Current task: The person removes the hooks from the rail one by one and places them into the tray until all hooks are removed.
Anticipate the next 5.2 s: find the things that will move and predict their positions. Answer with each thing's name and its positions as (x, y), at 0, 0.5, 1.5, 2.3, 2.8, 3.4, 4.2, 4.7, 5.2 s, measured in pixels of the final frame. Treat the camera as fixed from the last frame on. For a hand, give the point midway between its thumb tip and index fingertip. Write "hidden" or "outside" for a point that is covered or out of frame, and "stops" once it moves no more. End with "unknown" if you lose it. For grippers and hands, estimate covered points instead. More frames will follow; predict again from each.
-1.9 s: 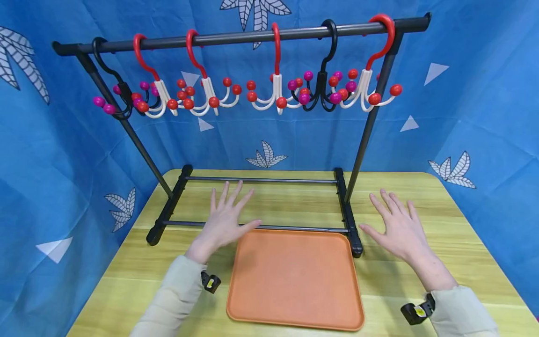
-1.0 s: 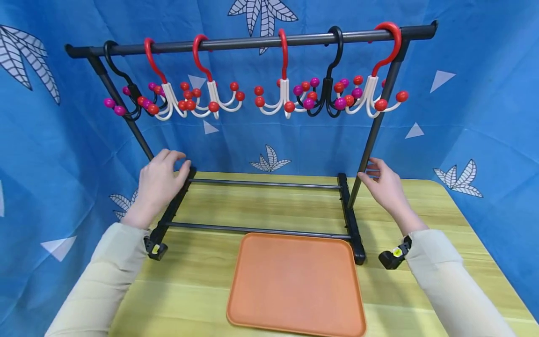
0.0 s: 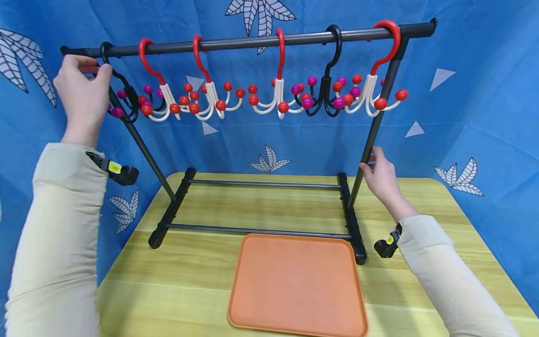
black hook with magenta balls: (131, 95) (130, 95) (117, 109) (150, 152) (189, 174) (236, 198) (281, 229) (306, 249) (326, 255)
left hand: (107, 63) (114, 59) (98, 68) (140, 121) (184, 148) (234, 180) (280, 217) (306, 238) (329, 245)

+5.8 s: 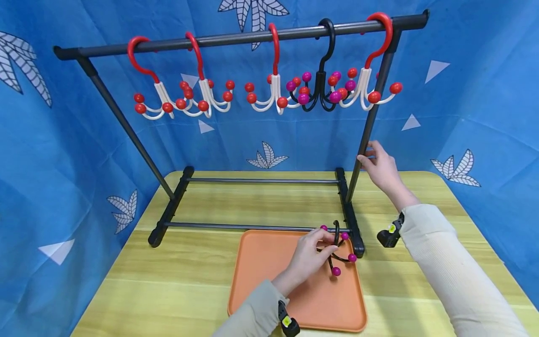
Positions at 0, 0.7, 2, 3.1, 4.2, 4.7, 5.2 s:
red and white hook: (161, 91) (161, 91) (161, 91) (164, 92) (178, 124) (208, 158) (244, 188)
left hand: (338, 243) (314, 230) (158, 99) (142, 51) (167, 80) (200, 121) (240, 159)

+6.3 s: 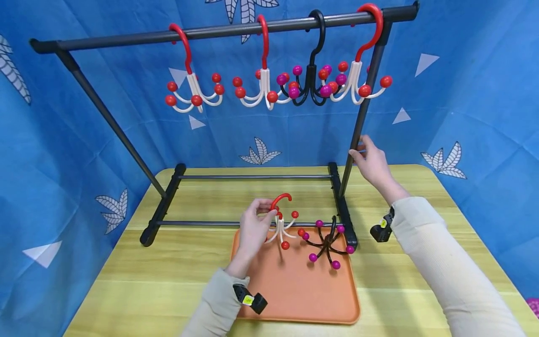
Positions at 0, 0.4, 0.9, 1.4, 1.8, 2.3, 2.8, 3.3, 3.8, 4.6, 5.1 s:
red and white hook: (280, 225) (292, 237) (296, 239) stops
red and white hook: (192, 82) (192, 82) (192, 82) (192, 82) (192, 82) (192, 82) (193, 83) (193, 83) (185, 76) (207, 136) (231, 190)
left hand: (278, 205) (288, 218) (289, 224) (270, 198) (233, 151) (186, 77) (191, 55) (188, 51) (176, 39) (200, 110) (225, 172)

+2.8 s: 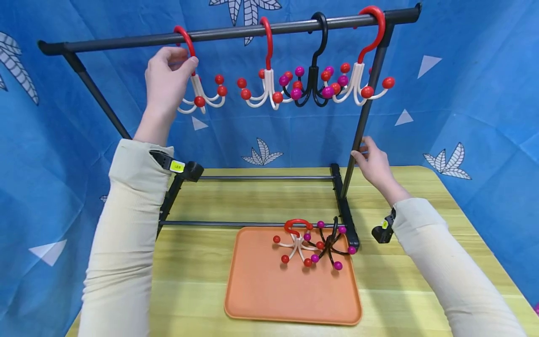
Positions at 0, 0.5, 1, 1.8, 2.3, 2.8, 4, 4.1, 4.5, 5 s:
red and white hook: (196, 84) (197, 85) (189, 77) (210, 136) (234, 191) (249, 221) (267, 241) stops
left hand: (195, 57) (193, 53) (180, 41) (203, 110) (228, 172) (248, 210) (268, 239) (267, 237) (253, 206) (245, 126)

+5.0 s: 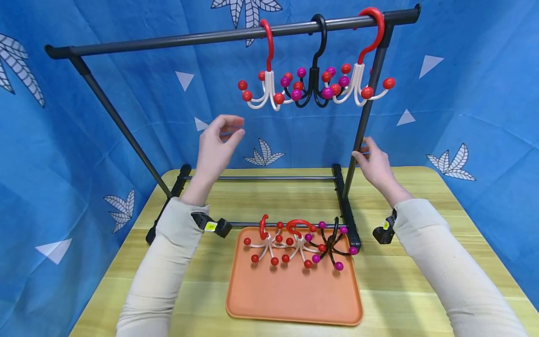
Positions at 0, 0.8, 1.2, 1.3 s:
left hand: (246, 126) (278, 54) (276, 49) (273, 47)

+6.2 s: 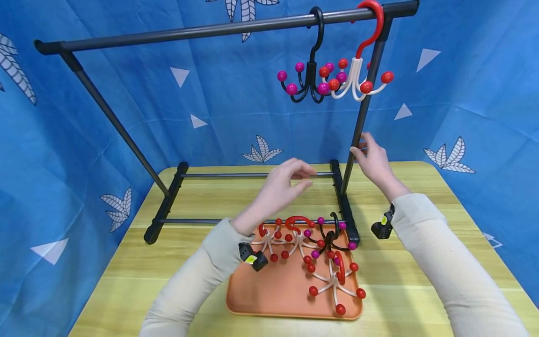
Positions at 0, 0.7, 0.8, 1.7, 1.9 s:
black hook with magenta balls: (311, 72) (311, 72) (311, 72) (301, 74) (291, 72)
left hand: (315, 179) (313, 65) (313, 55) (307, 49) (299, 45)

